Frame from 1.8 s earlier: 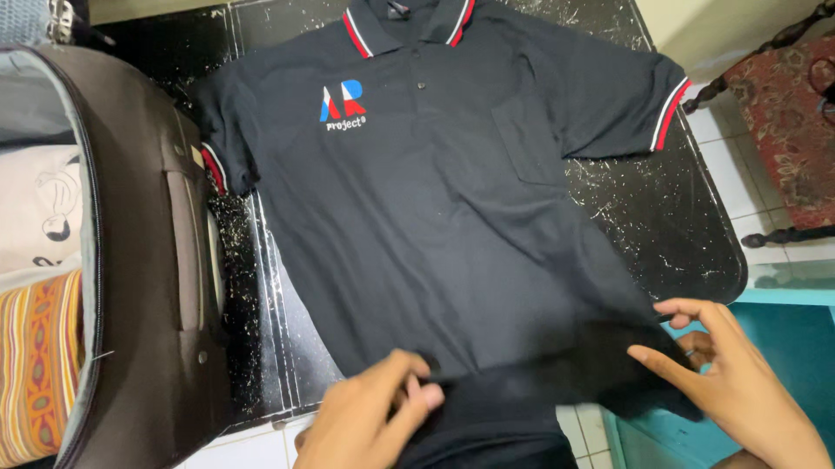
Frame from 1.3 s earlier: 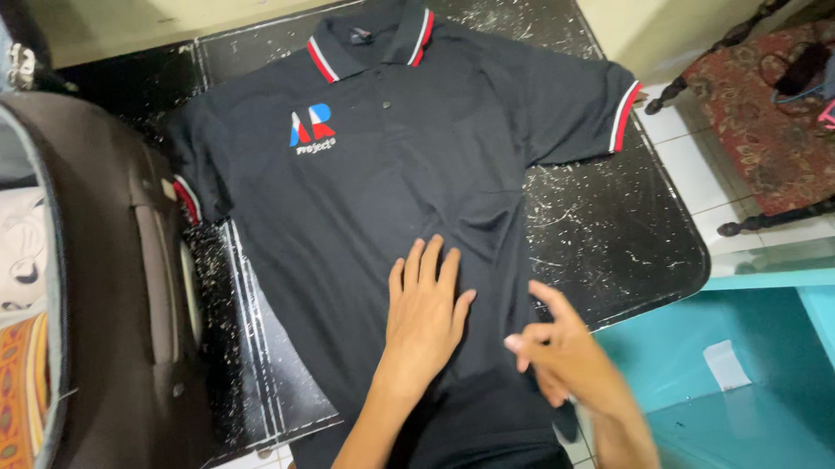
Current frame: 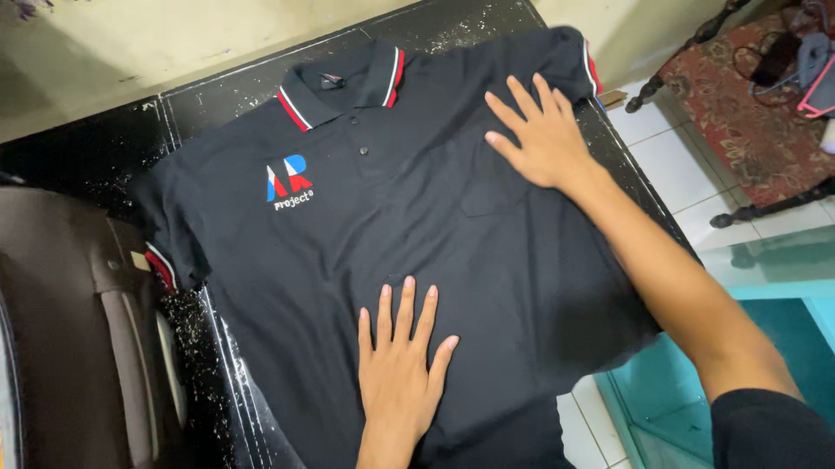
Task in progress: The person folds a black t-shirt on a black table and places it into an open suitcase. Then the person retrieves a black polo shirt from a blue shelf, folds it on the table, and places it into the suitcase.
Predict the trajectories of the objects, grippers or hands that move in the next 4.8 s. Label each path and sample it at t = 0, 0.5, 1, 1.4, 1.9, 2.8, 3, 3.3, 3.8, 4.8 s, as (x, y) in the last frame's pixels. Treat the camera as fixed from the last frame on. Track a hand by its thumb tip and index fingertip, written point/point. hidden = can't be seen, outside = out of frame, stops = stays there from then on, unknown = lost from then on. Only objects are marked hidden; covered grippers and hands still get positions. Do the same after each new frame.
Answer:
black polo shirt with red and white trim: (411, 254) (416, 247) (416, 244) (415, 243) (412, 230) (403, 236) (406, 243) (407, 244) (405, 246) (400, 247)
left hand: (454, 338)/(430, 288) (337, 298)/(308, 271) (270, 209)/(210, 185) (245, 171)/(184, 144) (147, 145)/(106, 147) (319, 154)/(255, 141) (331, 177)/(258, 163) (332, 212)/(244, 200) (331, 216)/(251, 205) (333, 216)/(254, 206)
right hand: (489, 142)/(488, 96) (474, 116)/(473, 68) (487, 111)/(487, 66) (493, 106)/(495, 63) (491, 104)/(493, 62) (524, 75)/(556, 31) (538, 81)/(572, 60) (529, 77)/(575, 44) (424, 83)/(440, 37) (433, 85)/(452, 30)

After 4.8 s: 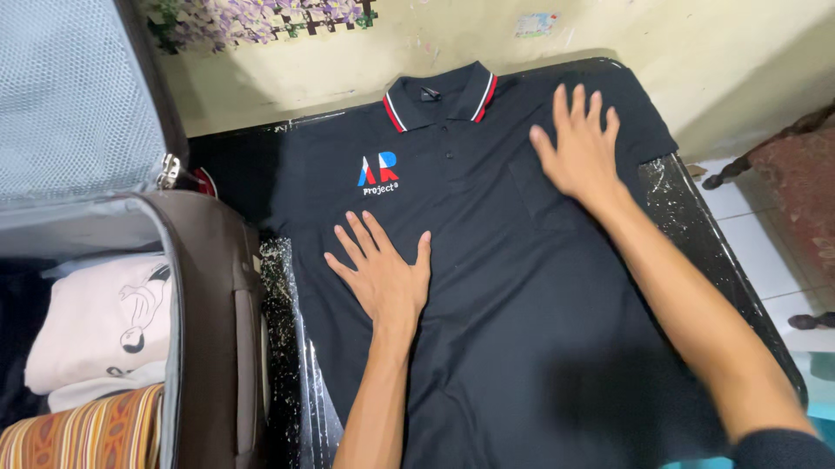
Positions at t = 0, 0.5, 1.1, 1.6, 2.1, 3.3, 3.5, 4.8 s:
black polo shirt with red and white trim: (476, 274) (478, 278) (474, 287) (469, 281) (441, 312) (472, 272) (474, 272) (463, 275)
left hand: (425, 234)/(360, 213) (408, 278)/(361, 236) outside/(330, 449) outside outside (427, 409)/(383, 365) (423, 416)/(364, 372) (412, 423)/(371, 377)
right hand: (533, 135)/(560, 90) (538, 201)/(542, 160) (537, 201)/(542, 160) (539, 200)/(546, 164) (533, 203)/(541, 169) (710, 381)/(727, 390) (748, 389)/(765, 403) (464, 288)/(467, 239)

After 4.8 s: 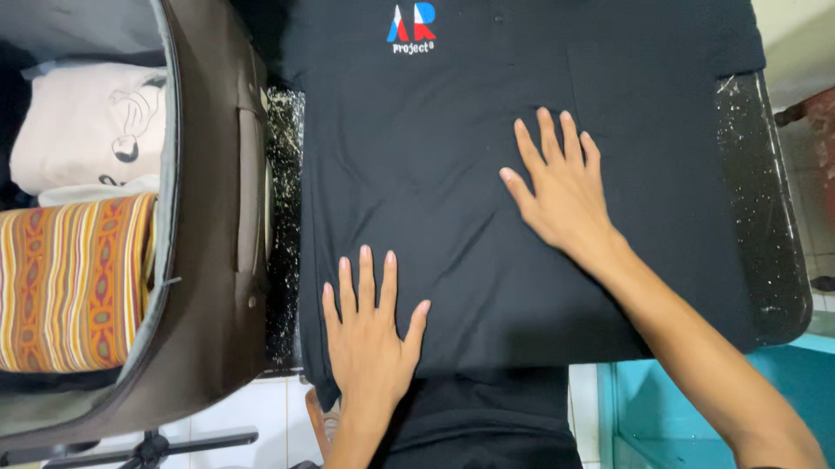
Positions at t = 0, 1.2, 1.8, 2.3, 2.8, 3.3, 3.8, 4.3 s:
black polo shirt with red and white trim: (502, 163) (495, 164) (496, 156) (500, 154) (487, 152) (498, 159) (500, 168) (507, 174)
left hand: (424, 305)/(388, 255) (416, 307)/(380, 257) (431, 315)/(397, 270) (434, 319)/(401, 274) (421, 313)/(388, 265) (424, 303)/(391, 254) (430, 313)/(394, 255) (450, 259)/(423, 203)
right hand: (499, 181)/(512, 126) (362, 111)/(350, 60) (304, 56)/(294, 10) (269, 49)/(243, 9) (397, 71)/(396, 13) (551, 121)/(567, 66) (637, 114)/(667, 65) (646, 116)/(697, 59)

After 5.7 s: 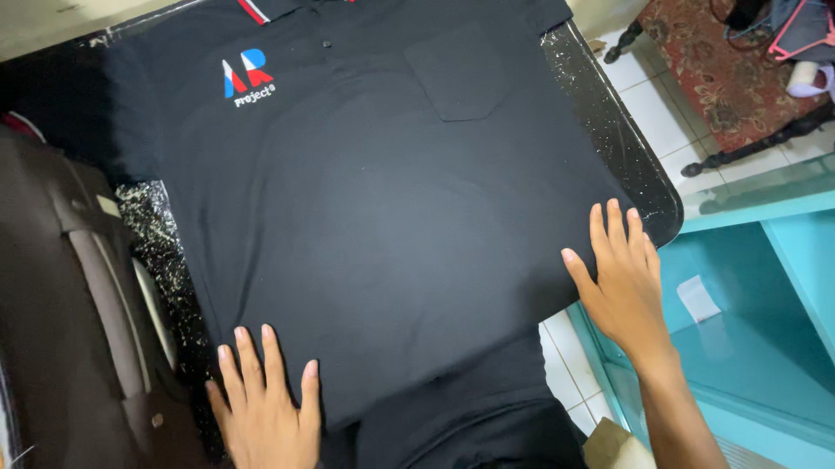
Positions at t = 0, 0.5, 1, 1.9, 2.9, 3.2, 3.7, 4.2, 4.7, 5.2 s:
black polo shirt with red and white trim: (378, 189) (375, 187) (357, 187) (369, 186) (366, 189) (365, 190) (364, 182) (362, 176) (376, 170) (389, 173)
left hand: (312, 369)/(264, 331) (388, 318)/(339, 280) (350, 363)/(301, 326) (341, 371)/(295, 335) (337, 370)/(296, 339) (357, 301)/(322, 274) (353, 49)/(330, 64) (334, 33)/(316, 44) (345, 30)/(324, 41) (323, 22)/(311, 32)
right hand: (566, 256)/(597, 207) (408, 247)/(428, 182) (516, 238)/(533, 188) (560, 15)/(576, 18) (430, 92)/(420, 85) (421, 99)/(409, 83) (422, 106)/(410, 88) (433, 118)/(422, 76) (598, 246)/(619, 231) (608, 286)/(623, 289)

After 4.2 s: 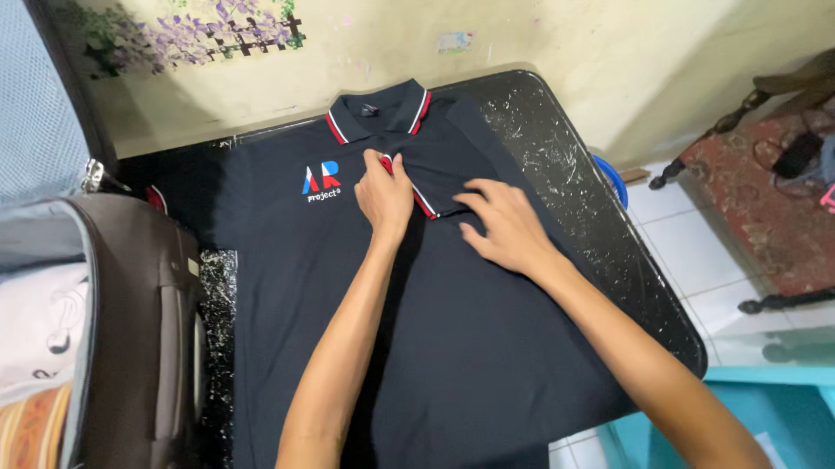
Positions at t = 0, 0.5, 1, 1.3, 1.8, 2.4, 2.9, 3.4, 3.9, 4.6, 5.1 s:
black polo shirt with red and white trim: (398, 267) (411, 263) (421, 268) (419, 267) (419, 271) (408, 282) (406, 277) (406, 277) (387, 291) (383, 284) (378, 284)
left hand: (398, 155)/(383, 161) (407, 153)/(390, 157) (392, 146)/(381, 150) (372, 138)/(363, 142) (362, 133)/(346, 134) (464, 216)/(423, 231) (503, 262)/(468, 233) (511, 298)/(486, 283) (552, 449)/(532, 417) outside/(547, 467) (563, 458)/(548, 442)
right hand: (464, 230)/(460, 197) (612, 373)/(635, 361) (620, 417)/(637, 424) (586, 454)/(599, 440) outside/(577, 459) outside outside outside outside outside/(538, 461) (596, 467)/(584, 445)

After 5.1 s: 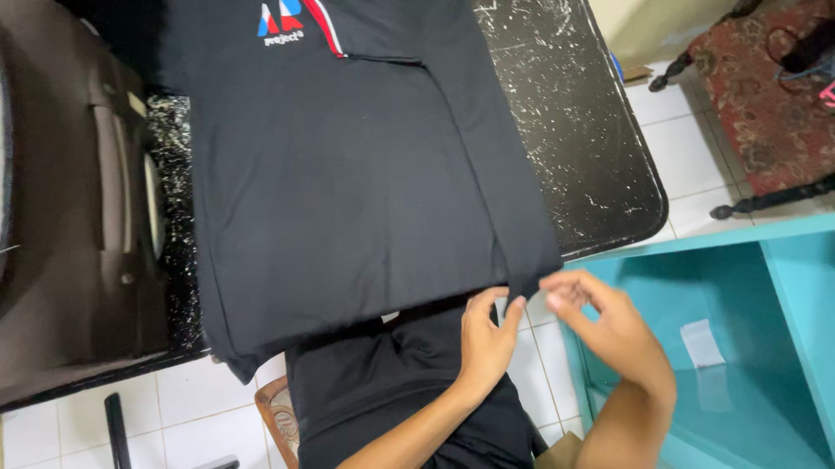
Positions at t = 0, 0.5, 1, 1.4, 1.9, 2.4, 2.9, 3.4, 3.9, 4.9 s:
black polo shirt with red and white trim: (352, 130) (363, 124) (354, 123) (352, 126) (335, 128) (288, 136) (314, 128) (325, 132) (318, 121) (365, 149)
left hand: (522, 301)/(511, 291) (522, 327)/(503, 334) (530, 341)/(511, 346) (518, 342)/(503, 351) (492, 375)/(477, 376) (210, 276)/(203, 265) (255, 284)/(255, 284) (261, 283)/(260, 283) (244, 282)/(222, 274) (252, 307)/(230, 293)
right hand: (550, 302)/(542, 288) (493, 225)/(495, 187) (478, 186)/(493, 187) (481, 176)/(483, 170) (444, 209)/(447, 154) (192, 111)/(177, 80) (151, 78)/(149, 66) (173, 52)/outside outside (306, 14)/outside

